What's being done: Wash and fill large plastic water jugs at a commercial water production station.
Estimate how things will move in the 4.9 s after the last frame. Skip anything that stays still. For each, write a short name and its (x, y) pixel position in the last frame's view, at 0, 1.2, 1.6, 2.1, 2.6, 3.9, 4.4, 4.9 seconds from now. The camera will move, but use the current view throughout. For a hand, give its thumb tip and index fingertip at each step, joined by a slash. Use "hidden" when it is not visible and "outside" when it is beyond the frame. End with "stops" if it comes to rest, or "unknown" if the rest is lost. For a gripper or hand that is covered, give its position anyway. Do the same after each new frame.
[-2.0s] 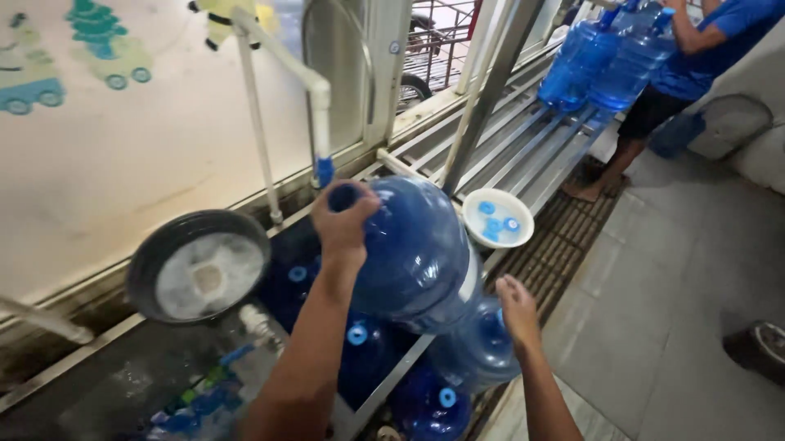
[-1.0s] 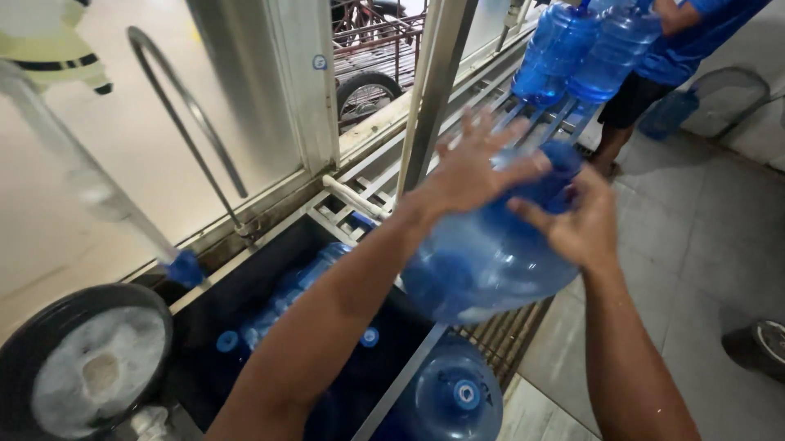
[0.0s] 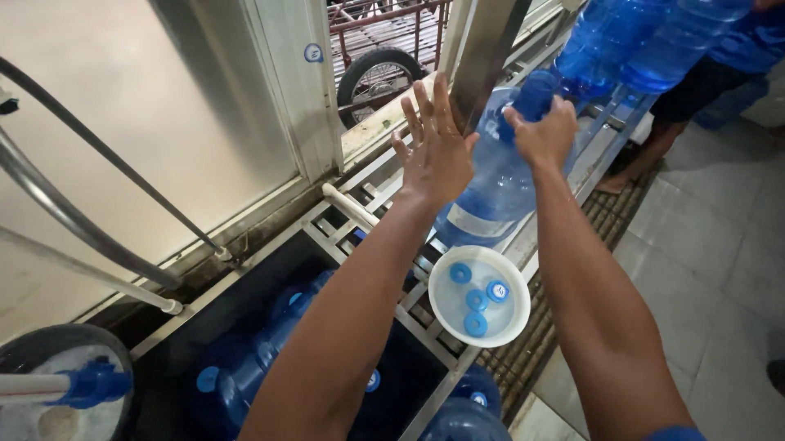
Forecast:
large blue water jug with white label: (497, 172) (536, 93) (541, 82) (541, 82) (541, 82) hidden hidden hidden
large blue water jug with light blue cap: (466, 425) (466, 425) (466, 425) (466, 425) (466, 425) outside outside outside
left hand: (475, 137)/(434, 75) (476, 139)/(439, 93) (474, 143)/(436, 93) (453, 283)/(445, 260) outside/(483, 436) outside unknown
right hand: (507, 108)/(541, 105) (511, 137)/(530, 102) (489, 135)/(508, 134) (477, 291)/(474, 281) outside outside outside outside

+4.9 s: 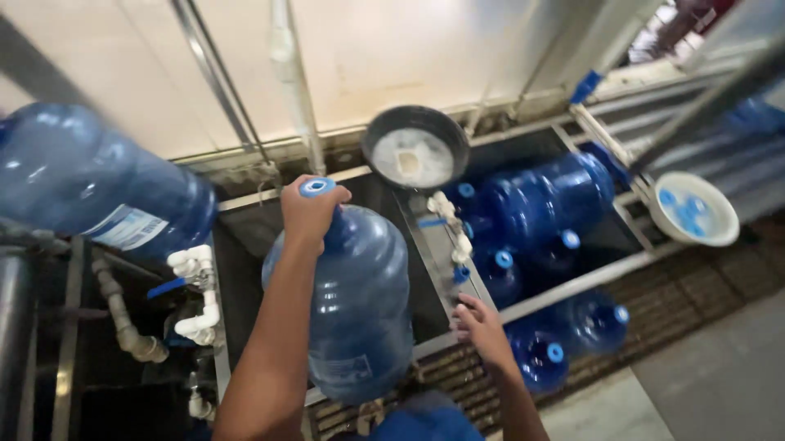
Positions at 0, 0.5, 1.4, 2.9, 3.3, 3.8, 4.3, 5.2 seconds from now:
large blue water jug with light blue cap: (347, 300) (339, 280) (326, 261) (328, 260) (326, 264) (321, 264) (318, 268) (329, 264)
left hand: (345, 190)/(333, 181) (310, 143)/(314, 156) (275, 159)/(288, 157) (279, 159)/(302, 164) (275, 160)/(296, 170) (273, 161)/(296, 171) (267, 167)/(283, 166) (262, 147)/(284, 147)
right hand: (463, 306)/(461, 295) (402, 244)/(394, 239) (290, 146)/(289, 144) (286, 161)/(291, 158) (300, 161)/(319, 149) (306, 145)/(321, 138) (319, 113)/(330, 108) (275, 156)/(276, 151)

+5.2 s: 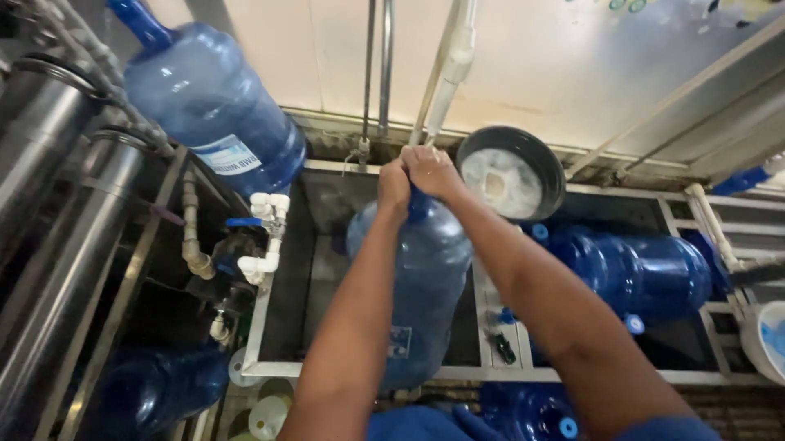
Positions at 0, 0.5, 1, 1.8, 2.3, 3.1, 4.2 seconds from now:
large blue water jug with light blue cap: (417, 282) (410, 285) (412, 288) (415, 279) (411, 278) (419, 276) (434, 285)
small black scraper tool: (504, 349) (504, 349) (503, 341) (459, 193) (454, 194) (461, 208) (484, 243)
left hand: (400, 154)/(418, 158) (414, 158)/(409, 163) (409, 162)/(415, 163) (418, 164)/(428, 156) (421, 161)/(435, 158) (441, 156)/(442, 158) (452, 204)/(463, 177)
right hand: (406, 165)/(407, 159) (435, 196)/(432, 175) (493, 347)/(509, 334) (447, 187)/(450, 195) (439, 186)/(444, 186) (442, 198)/(450, 199) (473, 230)/(477, 220)

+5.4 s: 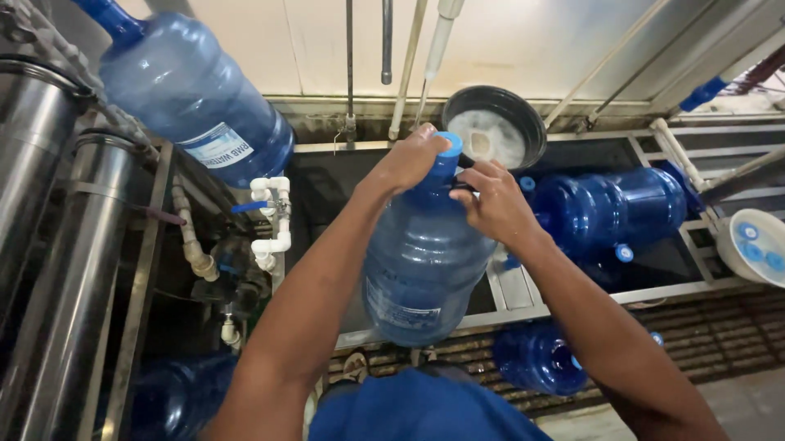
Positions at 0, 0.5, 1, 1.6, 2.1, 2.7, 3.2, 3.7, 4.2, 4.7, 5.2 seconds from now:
small black scraper tool: (462, 181) (466, 173) (458, 185) (462, 178) (458, 165) (461, 165) (454, 171) (455, 172) (456, 173) stops
left hand: (443, 141)/(435, 139) (443, 140)/(437, 134) (442, 134)/(437, 139) (442, 135)/(439, 141) (444, 135)/(438, 134) (447, 133)/(438, 138) (446, 130)/(436, 132) (450, 135)/(438, 130) (453, 133)/(434, 121) (450, 141)/(442, 140) (446, 137)/(437, 135)

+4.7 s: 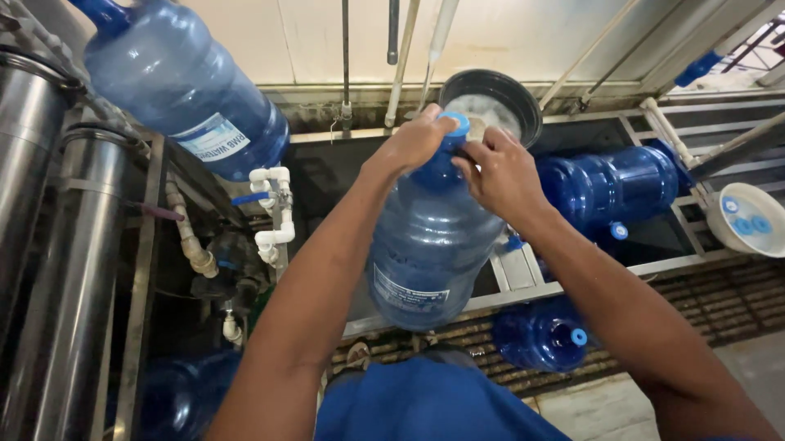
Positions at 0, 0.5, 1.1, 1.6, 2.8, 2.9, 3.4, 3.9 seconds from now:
large blue water jug with light blue cap: (429, 238) (431, 238) (429, 239) (425, 242) (422, 244) (421, 246) (413, 246) (414, 245)
small black scraper tool: (462, 154) (466, 155) (462, 155) (457, 158) (452, 162) (454, 157) (446, 154) (440, 159)
left hand: (454, 125)/(445, 124) (450, 120)/(439, 119) (451, 123)/(440, 125) (447, 122)/(437, 128) (439, 121)/(437, 127) (436, 124)/(431, 130) (416, 122)/(428, 130) (410, 116)/(426, 129)
right hand: (455, 168)/(463, 160) (456, 171)/(464, 162) (450, 170)/(455, 163) (448, 171)/(457, 164) (443, 178)/(449, 170) (445, 179)/(454, 170) (445, 167)/(445, 152) (439, 173)/(438, 166)

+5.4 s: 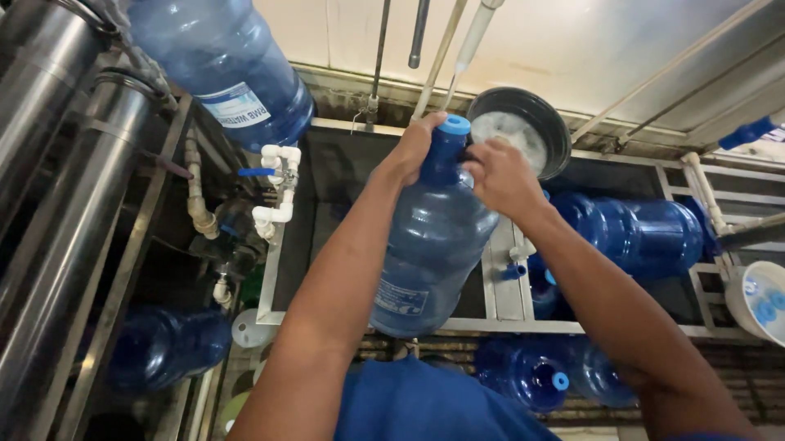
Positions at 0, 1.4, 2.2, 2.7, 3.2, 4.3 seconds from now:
large blue water jug with light blue cap: (429, 241) (431, 241) (430, 241) (431, 240) (432, 241) (445, 249)
right hand: (464, 169)/(467, 158) (473, 171)/(476, 163) (466, 181)/(467, 172) (469, 169)/(471, 159) (477, 161)/(477, 153) (481, 168)/(482, 158)

